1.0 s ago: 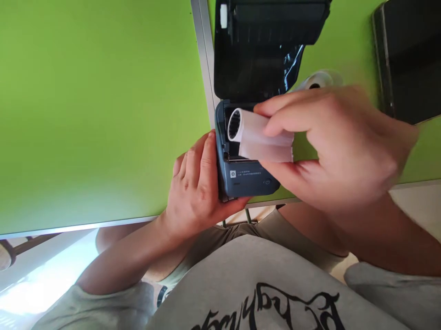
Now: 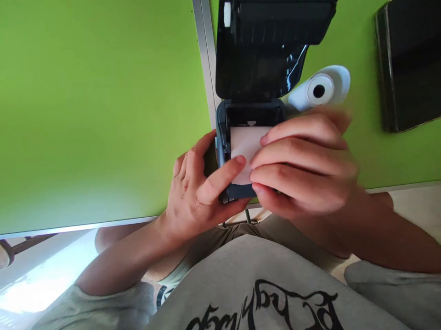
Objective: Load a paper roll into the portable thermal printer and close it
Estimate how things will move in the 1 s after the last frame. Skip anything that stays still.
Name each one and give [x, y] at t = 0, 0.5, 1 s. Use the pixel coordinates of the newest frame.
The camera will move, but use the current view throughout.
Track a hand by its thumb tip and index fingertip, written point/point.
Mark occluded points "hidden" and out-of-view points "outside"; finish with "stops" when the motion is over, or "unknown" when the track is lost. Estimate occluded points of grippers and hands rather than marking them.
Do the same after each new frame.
small white thermal paper roll: [254, 151] [256, 154] [259, 172]
dark portable thermal printer with hinged lid: [251, 136] [252, 136] [254, 144]
left hand: [247, 193]/[242, 154] [243, 191]/[249, 173] [243, 190]/[249, 171]
right hand: [258, 181]/[258, 178] [291, 123]/[304, 50] [296, 104]/[280, 83]

